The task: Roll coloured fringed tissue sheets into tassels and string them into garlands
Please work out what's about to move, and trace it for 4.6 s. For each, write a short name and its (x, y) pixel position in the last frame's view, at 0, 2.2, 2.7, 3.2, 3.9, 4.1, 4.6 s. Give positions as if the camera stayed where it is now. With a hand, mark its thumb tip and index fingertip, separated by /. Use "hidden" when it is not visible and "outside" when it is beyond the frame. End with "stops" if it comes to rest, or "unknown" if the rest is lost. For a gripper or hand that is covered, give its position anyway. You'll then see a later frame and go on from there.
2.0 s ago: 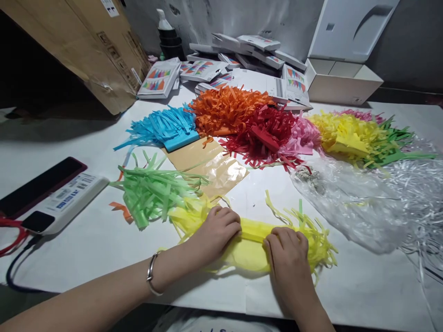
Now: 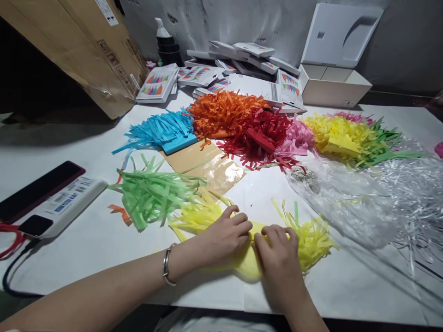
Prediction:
yellow fringed tissue tassel: (253, 236) (415, 254) (375, 252) (364, 245) (359, 240) (354, 242) (354, 242)
right hand: (262, 239)/(256, 244) outside (395, 246)/(391, 239) (370, 235)/(373, 218) (373, 231)/(351, 230) (356, 227)/(351, 229) (357, 231)/(354, 235)

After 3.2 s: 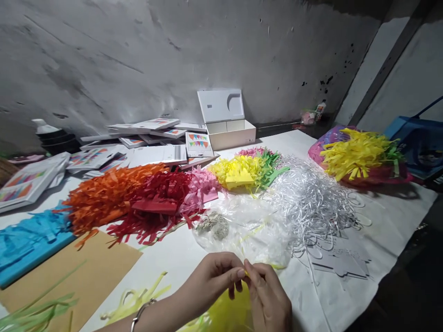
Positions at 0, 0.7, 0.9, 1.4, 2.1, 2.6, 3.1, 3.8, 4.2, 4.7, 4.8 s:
yellow fringed tissue tassel: (230, 309) (236, 302) (238, 303) (239, 302) (232, 293) (241, 287) (241, 291) outside outside outside outside
left hand: (249, 271)/(245, 284) (249, 261)/(245, 273) (248, 261)/(245, 272) (247, 266)/(242, 278) (253, 250)/(250, 260) (249, 223)/(251, 230) (251, 232)/(247, 235) outside outside outside outside
right hand: (251, 280)/(242, 262) (252, 274)/(244, 280) (246, 274)/(246, 276) (248, 278)/(246, 285) (253, 260)/(247, 271) (260, 260)/(254, 265) (262, 263)/(255, 263) outside outside outside outside

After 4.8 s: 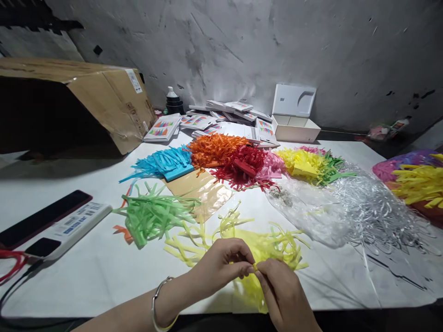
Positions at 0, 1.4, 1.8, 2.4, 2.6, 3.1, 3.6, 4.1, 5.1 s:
yellow fringed tissue tassel: (253, 284) (157, 213) stops
yellow fringed tissue tassel: (241, 240) (229, 250) (248, 252) (242, 249) (239, 249) stops
left hand: (256, 268)/(253, 270) (208, 252)/(216, 236) (232, 262)/(235, 265) (228, 248)/(227, 259) (224, 245)/(223, 254) (222, 247)/(220, 255) (218, 250)/(221, 255) (220, 249)/(221, 255) (225, 242)/(222, 249)
right hand: (261, 274)/(255, 282) (237, 274)/(237, 259) (268, 267)/(270, 258) (257, 252)/(252, 256) (253, 241)/(248, 247) (250, 241)/(246, 229) (255, 245)/(247, 228) (253, 251)/(243, 237) (251, 246)/(248, 254)

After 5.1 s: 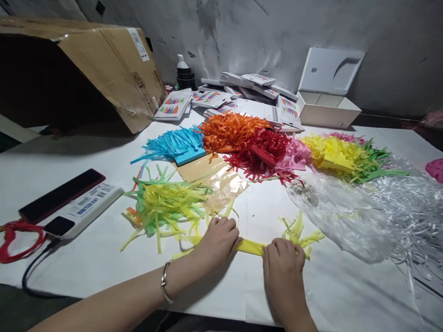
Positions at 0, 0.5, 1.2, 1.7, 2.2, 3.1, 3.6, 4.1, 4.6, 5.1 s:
yellow fringed tissue tassel: (251, 247) (251, 247) (253, 249) (248, 249) (256, 254) (254, 256) (250, 304) (281, 267) (304, 249) (320, 236)
left hand: (238, 238)/(234, 244) (244, 246)/(243, 244) (235, 239)/(236, 245) (244, 247)/(243, 253) (245, 245)/(241, 251) (250, 254)/(244, 262) (268, 300)/(256, 290) (290, 273)/(276, 270) (343, 217)/(331, 220) (349, 208)/(346, 211)
right hand: (269, 248)/(264, 256) (256, 252)/(250, 256) (270, 248)/(264, 248) (255, 252)/(247, 256) (274, 261)/(265, 264) (261, 257)/(256, 261) (273, 291)/(263, 287) (283, 272)/(287, 259) unknown

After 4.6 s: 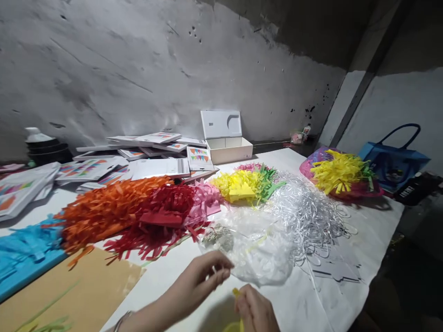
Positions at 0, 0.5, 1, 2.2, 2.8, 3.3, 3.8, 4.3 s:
yellow fringed tissue tassel: (214, 330) (230, 308) (233, 327) outside outside outside hidden hidden
left hand: (232, 268)/(231, 274) (260, 236)/(258, 242) (239, 276)/(233, 276) outside outside outside unknown

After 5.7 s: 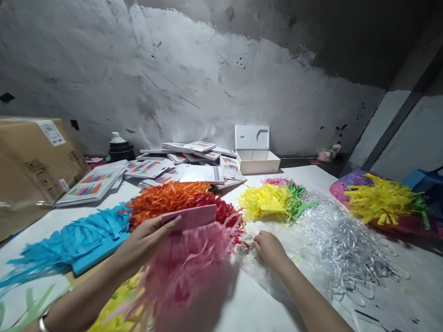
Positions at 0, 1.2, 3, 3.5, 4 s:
stack of pink fringed tissue sheets: (188, 247) outside (166, 322) (221, 185) (246, 209)
single pink fringed tissue sheet: hidden hidden (268, 281) (305, 268) (295, 267)
left hand: (185, 218)/(187, 220) (173, 329)/outside (127, 314)/(139, 309) (212, 182)/(214, 181) (228, 224)/(235, 220)
right hand: (247, 241)/(250, 238) (193, 323)/(185, 317) (291, 258)/(288, 255) (328, 264)/(331, 265) (309, 265)/(309, 261)

